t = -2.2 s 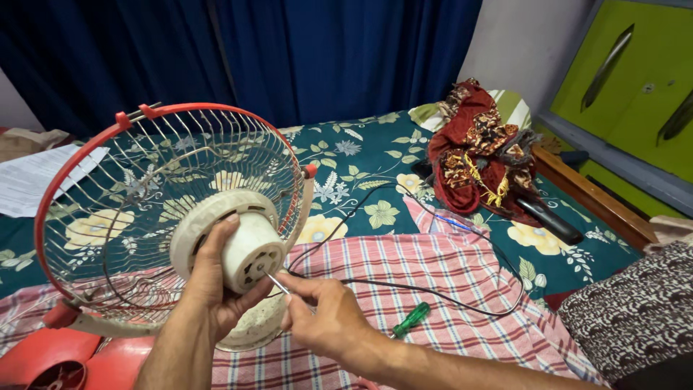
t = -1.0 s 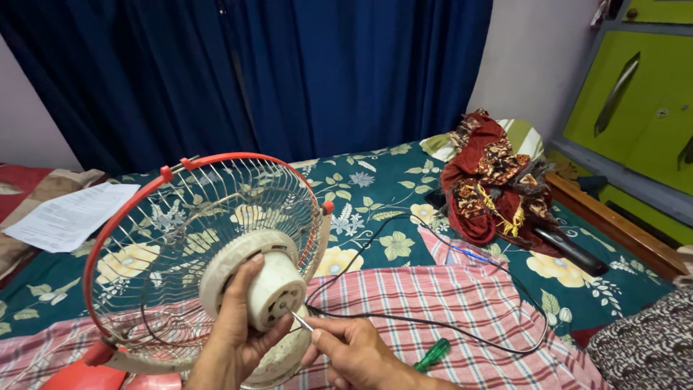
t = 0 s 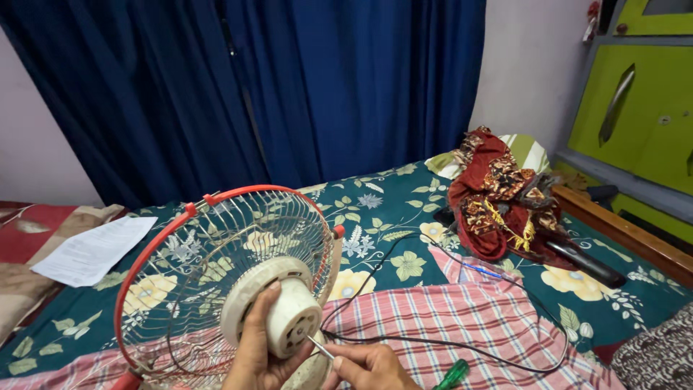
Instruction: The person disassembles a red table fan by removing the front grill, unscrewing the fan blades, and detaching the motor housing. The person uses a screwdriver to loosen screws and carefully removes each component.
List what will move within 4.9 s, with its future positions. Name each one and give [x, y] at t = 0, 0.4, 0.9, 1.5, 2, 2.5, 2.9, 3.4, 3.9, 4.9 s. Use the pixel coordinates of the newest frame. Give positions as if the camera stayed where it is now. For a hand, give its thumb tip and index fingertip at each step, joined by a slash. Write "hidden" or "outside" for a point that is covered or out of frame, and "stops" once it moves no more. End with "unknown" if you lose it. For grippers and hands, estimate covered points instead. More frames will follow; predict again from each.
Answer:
red and cream table fan: [236, 290] [237, 296] [234, 306] [231, 301] [235, 301] [232, 307] [232, 308] [232, 306] stops
cream plastic motor cover: [277, 308] [281, 309] [276, 317] [274, 315] [277, 312] [276, 320] [275, 322] [276, 319] stops
clear-handled screwdriver: [327, 353] [329, 351] [328, 362] [323, 359] [336, 369] outside outside outside outside outside
left hand: [273, 285]/[289, 297] [278, 285]/[293, 296] [274, 293]/[297, 310] [275, 295]/[299, 315] [295, 338]/[313, 356] [316, 351]/[323, 352] [317, 351]/[324, 352] [317, 351]/[325, 345] stops
right hand: [338, 364]/[322, 349] [339, 361]/[322, 348] [337, 368]/[317, 354] [322, 370]/[312, 353] [325, 378]/[329, 383] [337, 377]/outside outside [335, 384]/outside outside outside

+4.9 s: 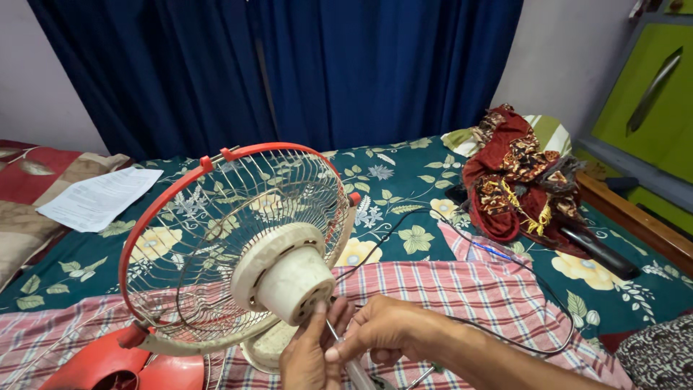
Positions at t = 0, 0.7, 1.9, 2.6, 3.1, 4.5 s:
red and cream table fan: [244, 253] [240, 259] [240, 258] [237, 260] [238, 255] [227, 235]
cream plastic motor cover: [286, 276] [284, 279] [285, 284] [289, 293] [293, 357] [277, 376]
clear-handled screwdriver: [350, 363] [362, 354] [366, 357] [370, 349] [375, 281] hidden
left hand: [320, 307]/[329, 302] [315, 307]/[321, 299] [314, 313]/[325, 307] [316, 329]/[332, 319] [317, 340]/[326, 338] [258, 226]/[177, 156]
right hand: [333, 355]/[357, 349] [340, 352]/[359, 354] [351, 354]/[354, 361] [356, 355]/[353, 367] [361, 291]/[356, 288] [265, 242]/[258, 242]

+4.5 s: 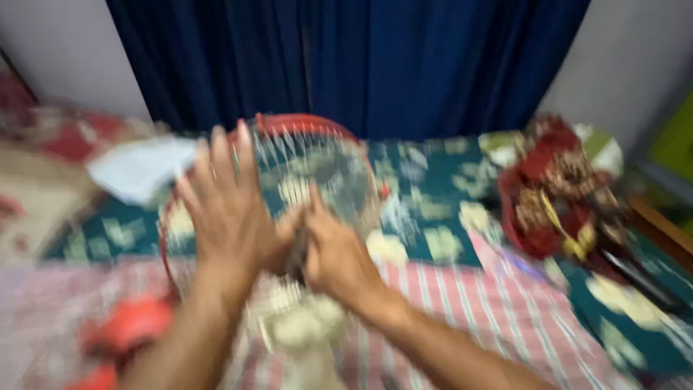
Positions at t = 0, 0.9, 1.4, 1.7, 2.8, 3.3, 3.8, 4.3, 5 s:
red and cream table fan: [276, 222] [278, 236] [280, 237] stops
left hand: [308, 216]/[244, 144] [315, 245]/[235, 146] [317, 250]/[237, 147] [316, 250]/[234, 147] [305, 244]/[247, 156] [306, 249]/[246, 158] [299, 238]/[248, 158] [302, 240]/[248, 157] [289, 236]/[247, 157]
right hand: [313, 232]/[306, 231] [341, 253]/[345, 240] [329, 270]/[343, 239] [335, 262]/[339, 230] [283, 176]/[275, 160] [283, 182]/[277, 162] stops

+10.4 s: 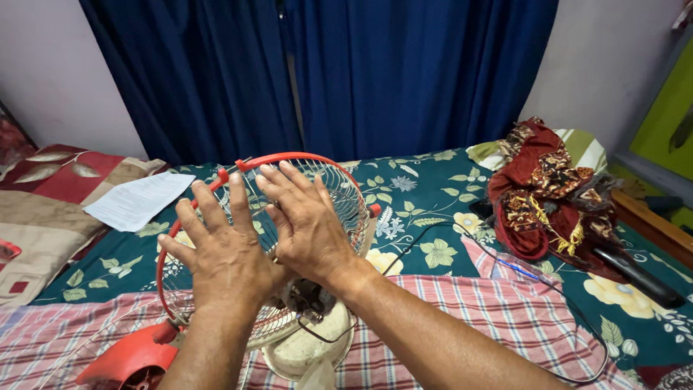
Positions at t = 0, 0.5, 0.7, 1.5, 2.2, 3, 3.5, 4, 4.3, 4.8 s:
left hand: [289, 249]/[229, 174] [289, 247]/[232, 176] [290, 246]/[232, 175] [292, 250]/[232, 173] [289, 252]/[231, 174] [270, 267]/[230, 172] [187, 218]/[191, 216] [238, 217]/[195, 190] [274, 273]/[217, 175] [256, 255]/[210, 191]

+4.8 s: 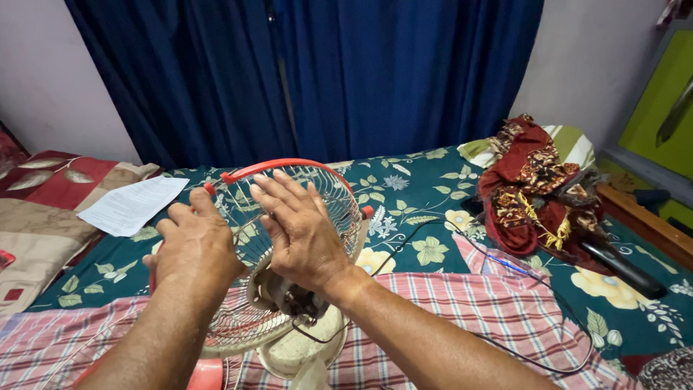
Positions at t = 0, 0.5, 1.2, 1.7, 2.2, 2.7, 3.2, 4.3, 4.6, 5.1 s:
left hand: [243, 264]/[194, 200] [232, 260]/[194, 203] [228, 252]/[194, 192] [235, 258]/[195, 197] [277, 295]/[208, 206] [281, 296]/[204, 209] [279, 295]/[220, 218] [292, 308]/[212, 218] [283, 308]/[213, 221] [285, 301]/[213, 221]
right hand: [264, 220]/[251, 191] [299, 320]/[285, 305] [288, 290]/[279, 272] [298, 288]/[294, 263] [293, 276]/[290, 268] [287, 259]/[297, 252] [275, 296]/[283, 253] [288, 307]/[288, 257] [291, 298]/[289, 257] [299, 275]/[287, 254]

